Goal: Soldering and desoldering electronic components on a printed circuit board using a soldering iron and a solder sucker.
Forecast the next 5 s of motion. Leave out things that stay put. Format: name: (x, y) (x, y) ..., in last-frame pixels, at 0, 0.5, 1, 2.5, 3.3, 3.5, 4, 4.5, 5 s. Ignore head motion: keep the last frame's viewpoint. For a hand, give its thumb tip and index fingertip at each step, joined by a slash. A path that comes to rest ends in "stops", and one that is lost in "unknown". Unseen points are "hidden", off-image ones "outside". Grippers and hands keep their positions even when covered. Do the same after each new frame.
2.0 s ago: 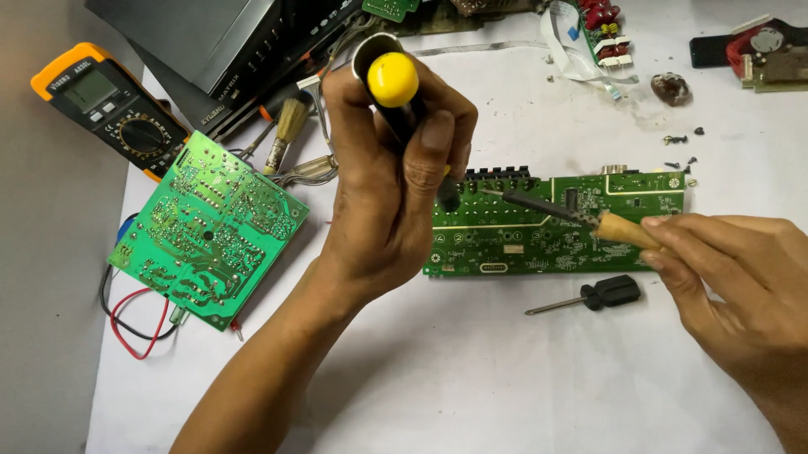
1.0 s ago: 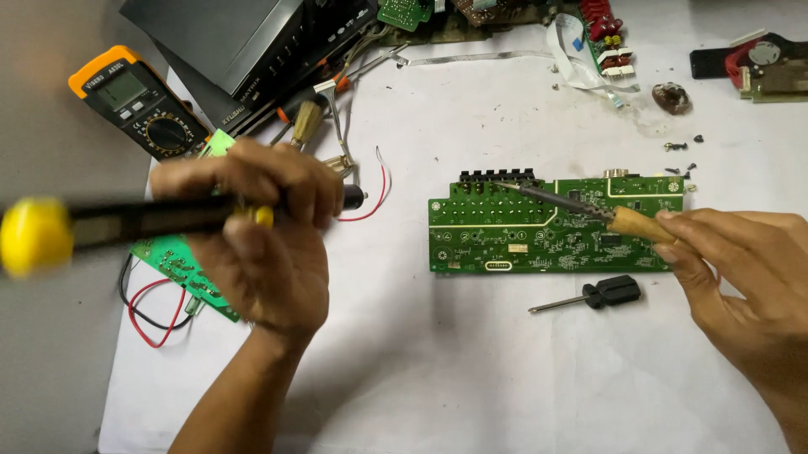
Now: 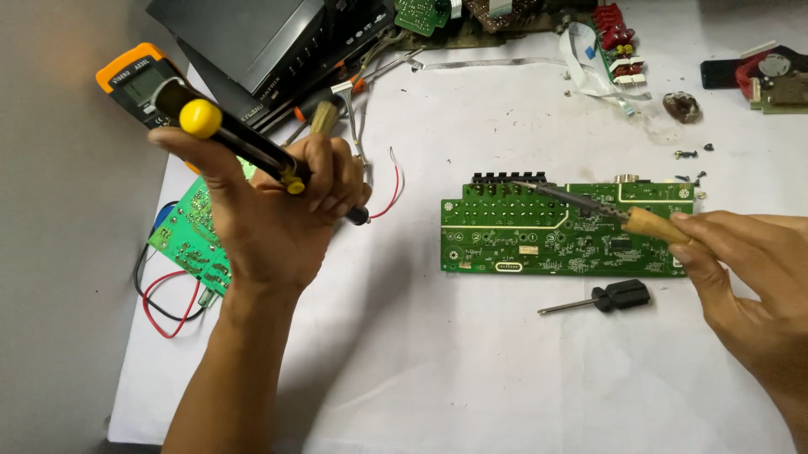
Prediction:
black and yellow solder sucker: (271, 160) (309, 147) (309, 178) (377, 98) (366, 119) (367, 120) (369, 120) (373, 121) (382, 131)
soldering iron with wooden handle: (625, 218) (625, 217) (622, 219) (607, 222) (594, 226) stops
left hand: (164, 147)/(301, 208) (286, 120)/(340, 107) (301, 149)/(324, 173) (365, 109)/(401, 54) (368, 132)/(364, 109) (371, 132)/(366, 109) (373, 132)/(369, 110) (375, 134)/(373, 113) (399, 151)/(388, 126)
right hand: (679, 239)/(683, 219) (676, 239)/(680, 217) (675, 240)/(678, 217) (653, 243)/(662, 226) (640, 244)/(639, 230) (639, 243)/(639, 229) stops

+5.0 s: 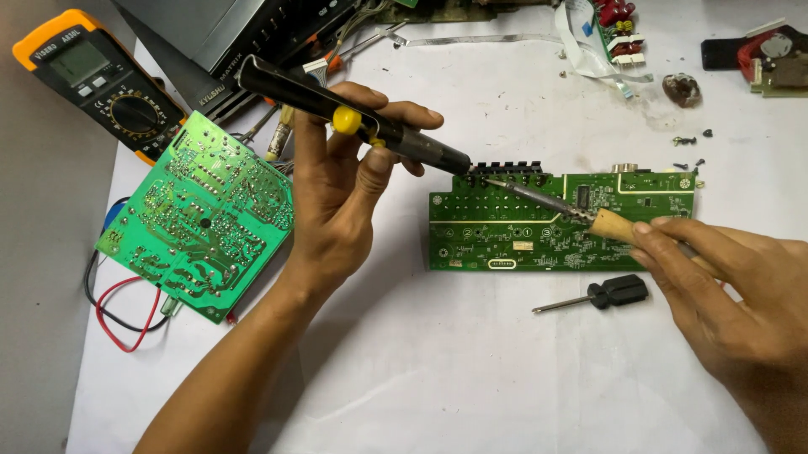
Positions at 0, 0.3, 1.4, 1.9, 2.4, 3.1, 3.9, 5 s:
black and yellow solder sucker: (364, 122) (374, 137) (384, 140) (397, 139) (405, 149) (402, 146) (411, 150) (369, 198)
left hand: (384, 146)/(370, 116) (398, 167)/(387, 128) (408, 170)/(397, 131) (423, 174)/(415, 133) (433, 180)/(425, 140) (430, 177)/(422, 133) (437, 180)/(429, 134) (402, 215)/(373, 159)
right hand: (636, 241)/(640, 227) (642, 241)/(644, 227) (647, 233)/(643, 213) (643, 231)/(641, 210) (645, 230)/(644, 213) (648, 233)/(645, 215) (631, 246)/(642, 208) (636, 248)/(650, 222)

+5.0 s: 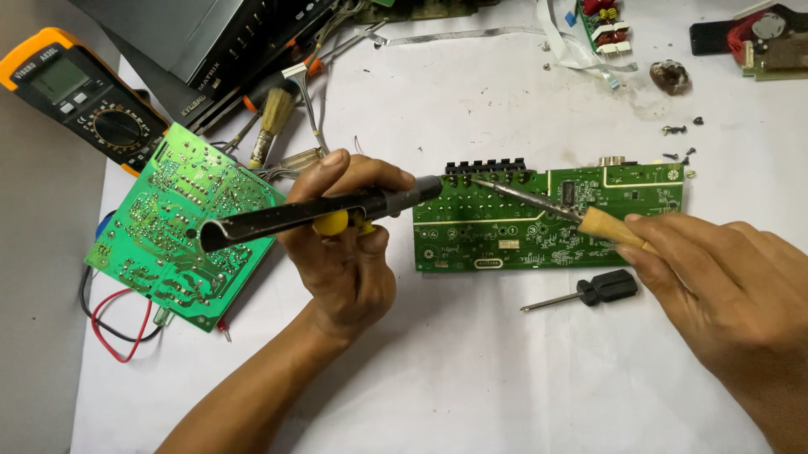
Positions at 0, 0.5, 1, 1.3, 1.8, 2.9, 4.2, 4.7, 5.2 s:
black and yellow solder sucker: (335, 208) (341, 200) (342, 197) (343, 196) (346, 195) (348, 195) (350, 191) (340, 171) (339, 168)
soldering iron with wooden handle: (581, 218) (577, 222) (575, 221) (575, 222) (574, 220) (577, 218) (593, 214) outside (786, 114)
left hand: (369, 223)/(337, 168) (373, 222)/(345, 164) (375, 221)/(345, 162) (375, 221)/(348, 161) (379, 222)/(349, 159) (382, 221)/(351, 158) (385, 216)/(353, 154) (363, 186)/(336, 162) (360, 181)/(337, 156)
right hand: (621, 243)/(635, 216) (620, 245)/(631, 219) (618, 246)/(628, 217) (616, 246)/(628, 217) (614, 246)/(625, 219) (617, 243)/(628, 215) (643, 242)/(657, 220) outside outside

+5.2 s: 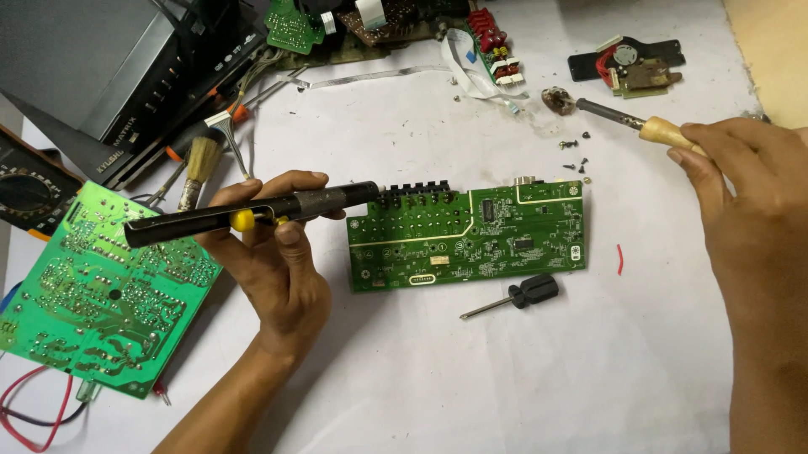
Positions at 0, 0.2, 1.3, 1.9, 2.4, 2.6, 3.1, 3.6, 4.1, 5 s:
black and yellow solder sucker: (259, 212) (259, 212) (248, 208) (241, 199) (244, 202) stops
soldering iron with wooden handle: (645, 126) (642, 126) (616, 161) (510, 230) (500, 227) (497, 228) (495, 229) (496, 228) (499, 228) (502, 218)
left hand: (281, 222)/(257, 201) (282, 221)/(258, 200) (268, 220)/(244, 190) (254, 215)/(238, 181) (259, 217)/(239, 181) stops
right hand: (678, 143)/(690, 128) (677, 141)/(688, 125) (663, 184)/(668, 167) (545, 243)/(555, 231) (536, 240)/(543, 224) (532, 241)/(540, 223) (529, 244)/(539, 225) (531, 241)/(540, 230) (532, 242)/(542, 227) (538, 230)/(546, 216)

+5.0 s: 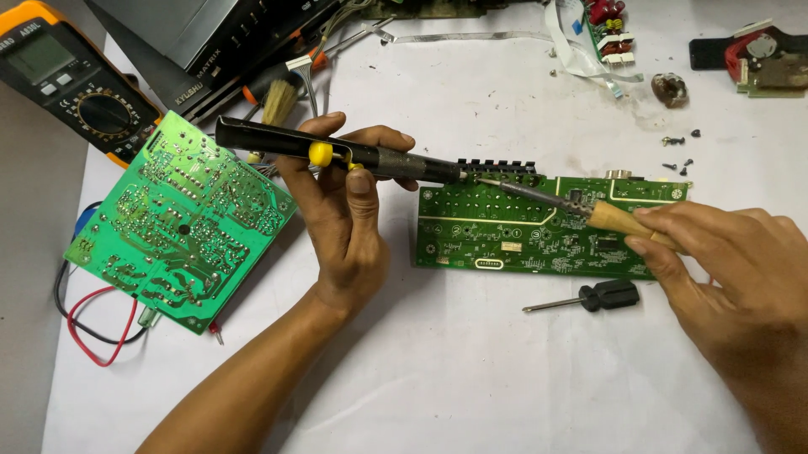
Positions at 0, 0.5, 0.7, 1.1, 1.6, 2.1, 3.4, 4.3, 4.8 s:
soldering iron with wooden handle: (590, 212) (595, 203) (597, 197) (600, 183) (598, 190) (596, 199) (598, 204) stops
left hand: (358, 169)/(340, 128) (361, 170)/(343, 131) (362, 169)/(346, 130) (359, 170)/(344, 129) (361, 171)/(347, 127) (373, 185)/(358, 137) stops
right hand: (631, 231)/(645, 217) (644, 223)/(649, 201) (648, 217)/(654, 191) (655, 205)/(650, 171) (653, 210)/(649, 180) (648, 219)/(650, 192) (645, 221)/(653, 204) (644, 223)/(650, 206) (639, 227)/(649, 206)

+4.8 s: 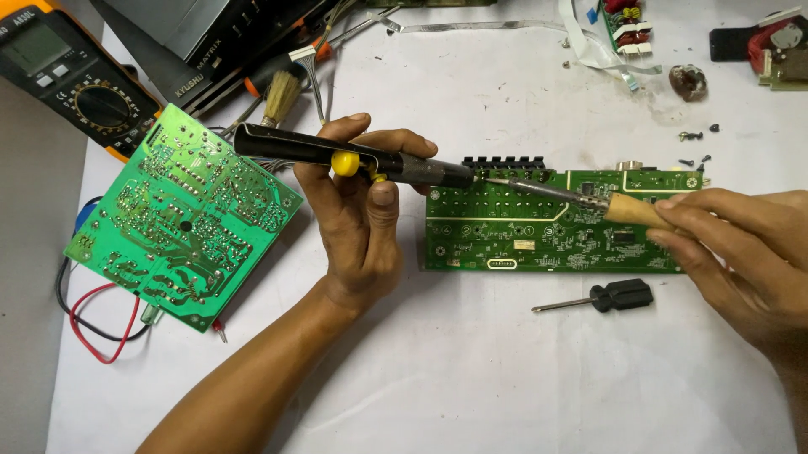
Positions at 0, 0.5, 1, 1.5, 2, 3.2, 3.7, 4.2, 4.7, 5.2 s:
black and yellow solder sucker: (360, 159) (362, 159) (387, 170) (449, 155) (464, 140) (378, 130) (264, 70) (316, 89) (363, 120) (348, 104)
soldering iron with wooden handle: (607, 206) (604, 212) (604, 213) (601, 214) (601, 214) (623, 212) (633, 206) (647, 212) (660, 210) (660, 209)
left hand: (382, 180)/(361, 130) (384, 180)/(363, 130) (419, 198)/(401, 139) (471, 188)/(461, 138) (486, 176)/(489, 109) (446, 185)/(424, 119) unknown
right hand: (655, 228)/(666, 206) (648, 235)/(665, 212) (651, 238)/(665, 217) (650, 238)/(659, 210) (651, 242)/(659, 208) (671, 243)/(693, 215) (682, 243)/(697, 204) (709, 255)/(705, 219) (720, 249)/(728, 212) (717, 245)/(725, 216)

